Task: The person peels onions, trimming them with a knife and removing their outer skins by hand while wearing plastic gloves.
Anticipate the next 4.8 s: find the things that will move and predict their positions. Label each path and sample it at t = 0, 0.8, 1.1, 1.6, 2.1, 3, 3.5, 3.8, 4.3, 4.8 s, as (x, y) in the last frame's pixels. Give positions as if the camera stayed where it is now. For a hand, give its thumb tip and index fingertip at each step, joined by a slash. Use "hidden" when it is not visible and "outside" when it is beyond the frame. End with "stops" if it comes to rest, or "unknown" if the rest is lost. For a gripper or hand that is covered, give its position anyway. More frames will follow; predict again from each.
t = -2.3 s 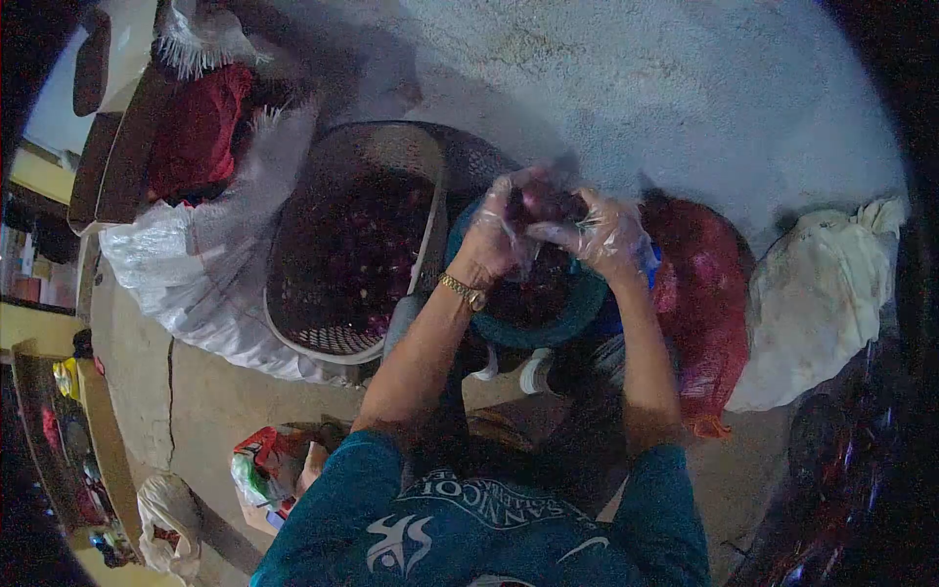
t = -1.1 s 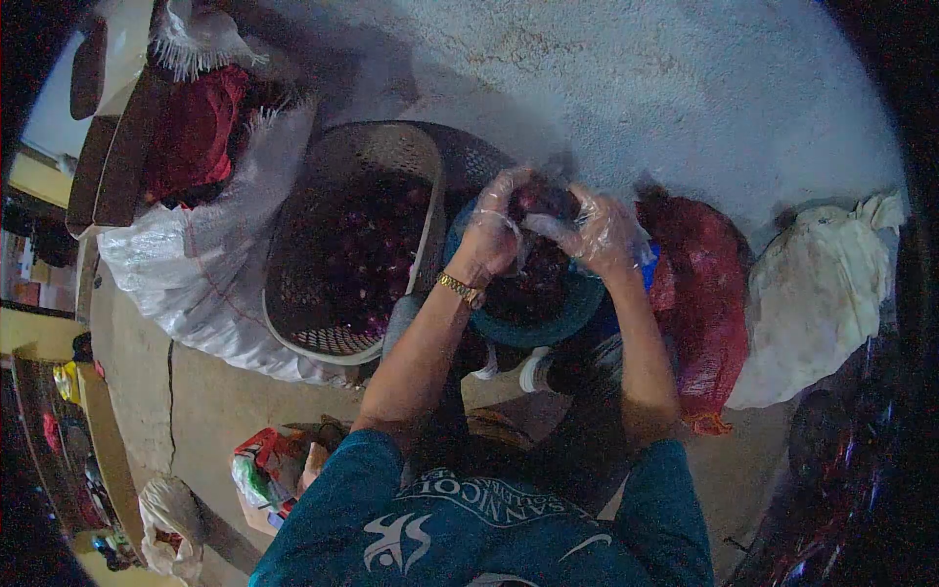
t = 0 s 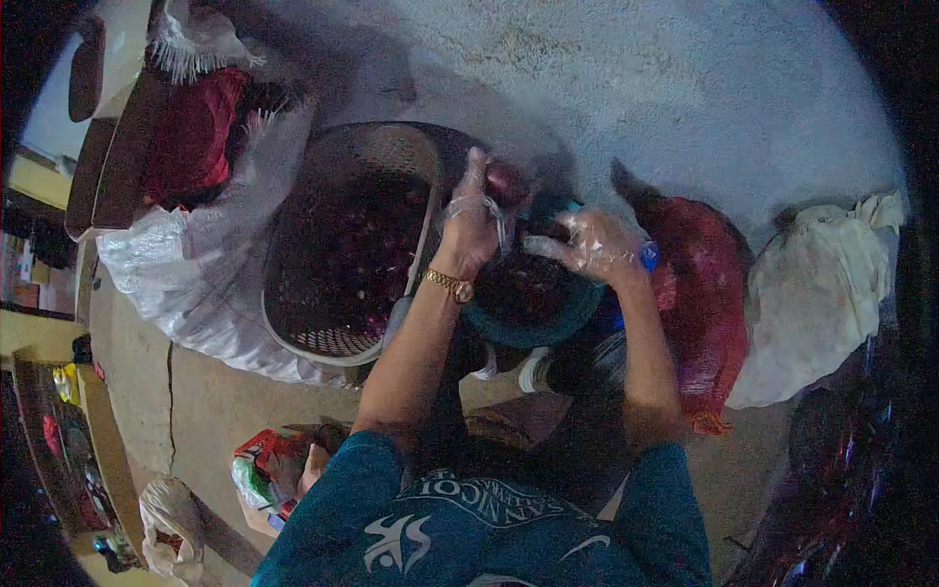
red onion: (505, 183) (531, 201) (534, 198) (530, 193) (527, 189) (492, 189) (503, 194) (527, 201) (530, 200) (519, 198)
small knife: (549, 229) (565, 210) (563, 207) (558, 206) (555, 206) (535, 230) (563, 210) (566, 206) (563, 208) (550, 218)
left hand: (474, 150)/(502, 169) (509, 159)/(556, 183) (512, 160)/(551, 180) (505, 158)/(545, 175) (504, 159)/(542, 175) (449, 153)/(499, 159) (468, 151)/(517, 168) (505, 161)/(543, 185) (505, 157)/(546, 183) (492, 155)/(526, 174)
right hand: (532, 248)/(565, 235) (534, 237)/(568, 200) (534, 234)/(567, 196) (531, 223)/(557, 193) (530, 222)/(545, 197) (526, 243)/(558, 237) (533, 228)/(572, 208) (536, 229)/(573, 192) (533, 231)/(565, 200) (526, 236)/(556, 218)

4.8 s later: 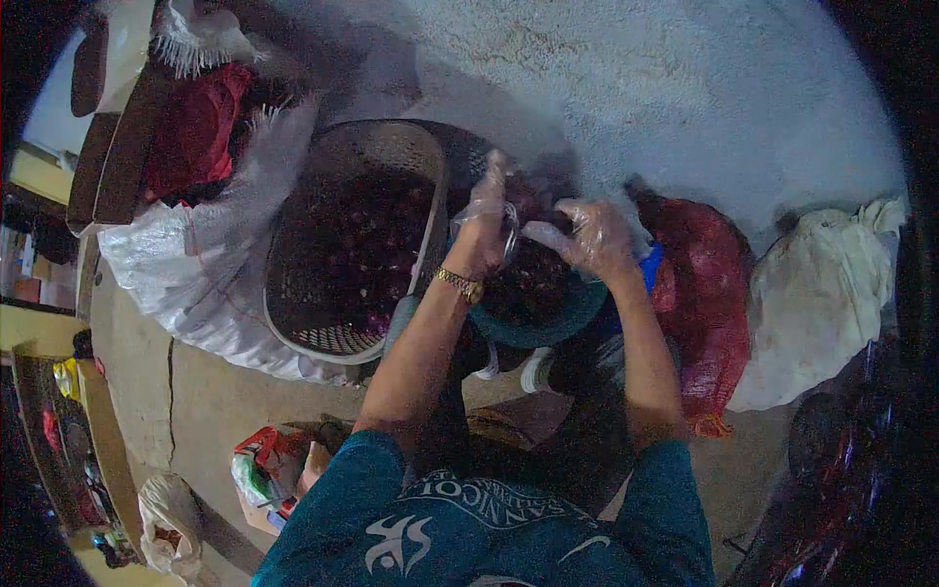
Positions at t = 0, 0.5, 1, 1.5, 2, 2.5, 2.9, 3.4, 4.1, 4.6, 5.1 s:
red onion: (522, 197) (538, 192) (534, 188) (519, 185) (504, 179) (522, 189) (521, 191) (521, 191) (520, 190) (512, 186) (512, 190)
small knife: (553, 217) (570, 195) (571, 194) (571, 195) (578, 191) (565, 194) (557, 201) (554, 203) (552, 202) (555, 197) (548, 202)
left hand: (496, 153)/(530, 173) (522, 168)/(538, 169) (524, 163)/(545, 167) (495, 158)/(525, 159) (484, 157)/(503, 153) (508, 163)/(524, 167) (502, 163)/(522, 168) (509, 162)/(518, 165) (507, 162)/(520, 163) (490, 168)/(516, 166) (496, 180)/(526, 173)
right hand: (530, 235)/(560, 217) (535, 217)/(571, 190) (535, 220)/(566, 189) (539, 214)/(570, 193) (562, 198)/(579, 175) (533, 221)/(566, 195) (530, 227)/(562, 196) (529, 228)/(563, 193) (528, 226)/(563, 197) (521, 217)/(559, 198) (512, 223)/(552, 199)

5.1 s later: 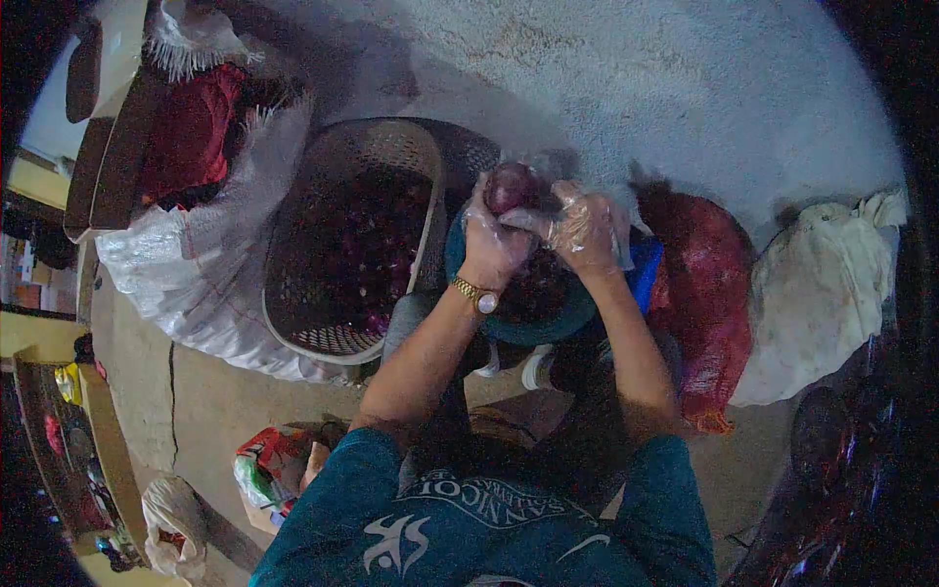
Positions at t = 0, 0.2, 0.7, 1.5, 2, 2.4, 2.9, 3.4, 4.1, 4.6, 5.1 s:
left hand: (493, 179)/(524, 171) (480, 185)/(517, 173) (491, 171)/(504, 154) (492, 159)/(517, 157) (483, 151)/(505, 154) (486, 150)/(503, 155) (496, 153)/(509, 154) (464, 162)/(482, 164) (467, 141)/(509, 157) (479, 141)/(522, 162) (490, 142)/(522, 171)

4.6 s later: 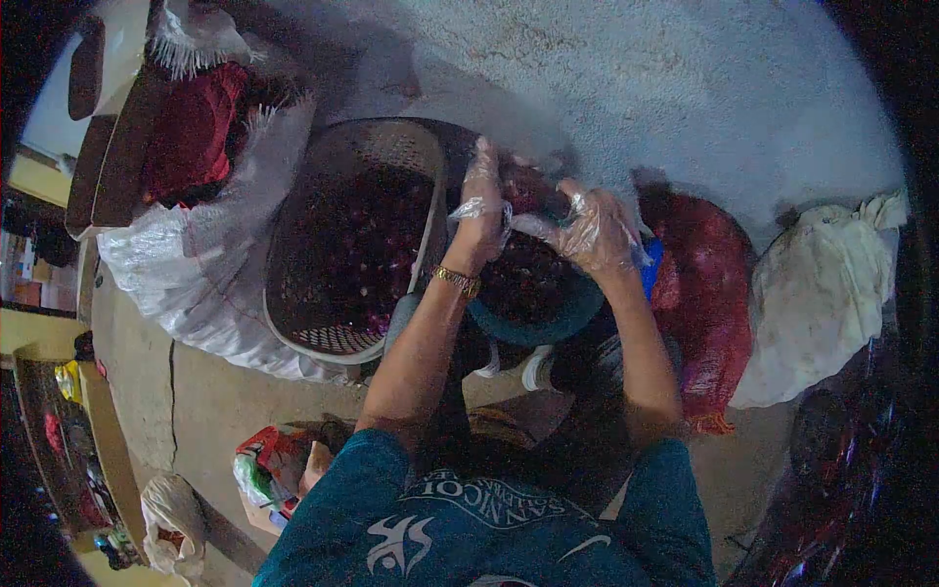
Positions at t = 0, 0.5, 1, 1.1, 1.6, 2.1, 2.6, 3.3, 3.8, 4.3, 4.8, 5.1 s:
red onion: (521, 188) (521, 192) (520, 192) (525, 197) (531, 204) (528, 204) (522, 198) (533, 196) (532, 196) (530, 192) (529, 197) (533, 206)
small knife: (553, 200) (549, 209) (555, 206) (560, 205) (560, 210) (550, 220) (553, 218) (558, 203) (557, 203) (555, 201) (561, 208) (559, 210)
left hand: (480, 141)/(523, 163) (492, 143)/(524, 172) (493, 143)/(532, 169) (499, 145)/(537, 171) (506, 154)/(537, 179) (515, 156)/(537, 188) (501, 156)/(524, 177) (515, 167)/(533, 176) (515, 166)/(530, 170) (516, 167)/(533, 176) (513, 165)/(529, 175) (523, 175)/(535, 177)
right hand: (523, 223)/(559, 194) (526, 223)/(558, 207) (530, 234)/(563, 210) (533, 233)/(568, 198) (532, 244)/(571, 199) (529, 240)/(561, 213) (527, 243)/(562, 218) (532, 223)/(569, 189) (528, 227)/(568, 196) (540, 211)/(566, 203) (527, 235)/(564, 209) (531, 245)/(565, 195)

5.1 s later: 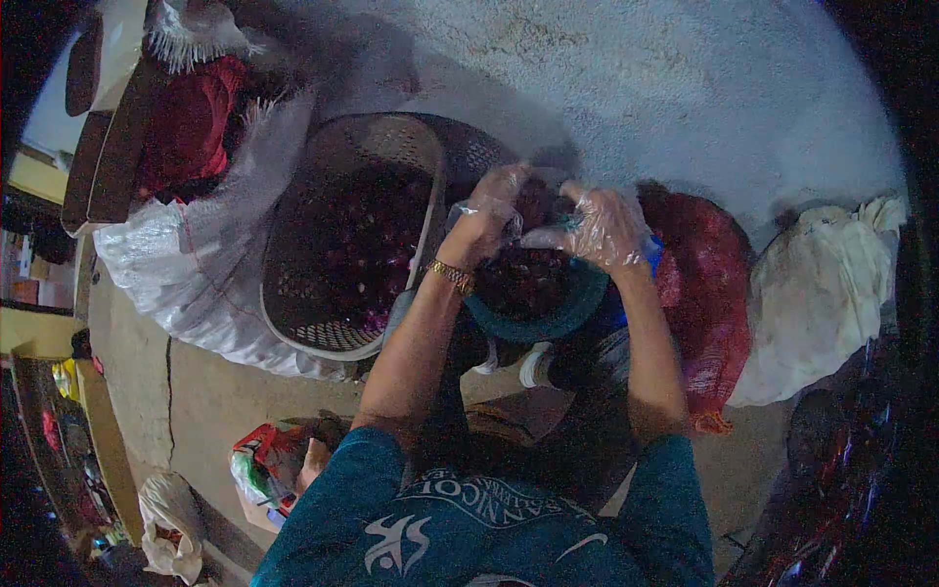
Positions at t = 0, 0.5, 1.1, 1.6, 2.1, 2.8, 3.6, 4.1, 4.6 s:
red onion: (534, 201) (535, 212) (536, 213) (514, 190) (524, 199) (537, 215) (503, 187) (514, 187) (527, 187)
small knife: (560, 205) (559, 213) (555, 220) (546, 233) (565, 210) (563, 214) (547, 223) (557, 199) (560, 196)
left hand: (524, 170)/(535, 173) (527, 194)/(531, 180) (531, 178)/(534, 186) (497, 148)/(524, 167) (509, 142)/(537, 165) (519, 155)/(545, 182) (464, 131)/(518, 156) (485, 148)/(516, 164) (505, 160)/(531, 160)
right hand: (532, 240)/(566, 191) (529, 251)/(566, 212) (535, 240)/(565, 213) (527, 253)/(562, 234) (537, 240)/(572, 206) (535, 250)/(565, 206) (532, 243)/(564, 226) (530, 228)/(560, 189) (531, 220)/(566, 191)

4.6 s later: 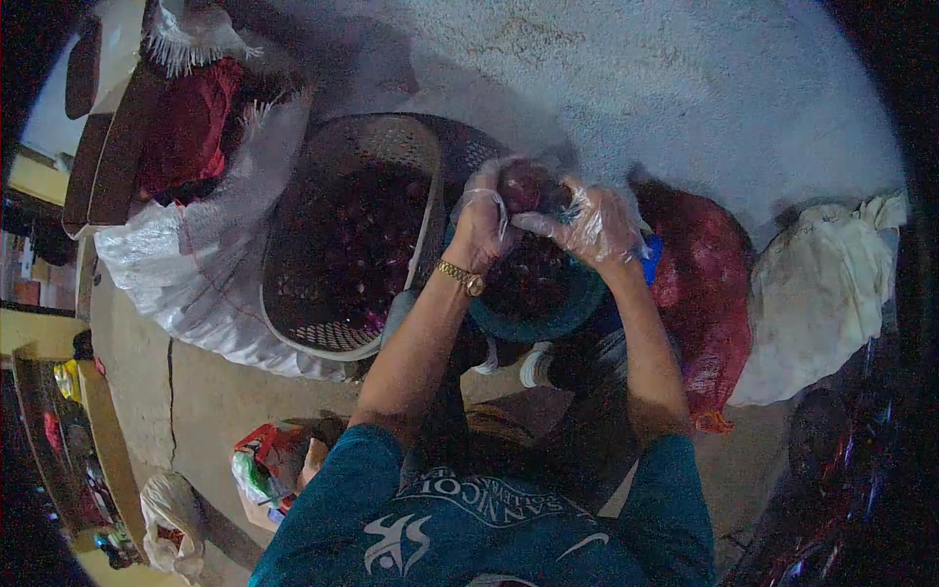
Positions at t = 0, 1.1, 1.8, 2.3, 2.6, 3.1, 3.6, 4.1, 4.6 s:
left hand: (502, 159)/(528, 159) (494, 144)/(522, 156) (491, 143)/(520, 158) (496, 144)/(523, 159) (496, 146)/(524, 159) (503, 144)/(527, 161) (497, 144)/(525, 159) (507, 160)/(526, 159) (486, 149)/(507, 151)
right hand: (528, 219)/(563, 190) (523, 216)/(564, 186) (525, 215)/(552, 206) (530, 212)/(569, 185) (532, 214)/(567, 188) (531, 211)/(556, 203) (534, 217)/(569, 184) (531, 212)/(559, 180) (532, 216)/(569, 195)

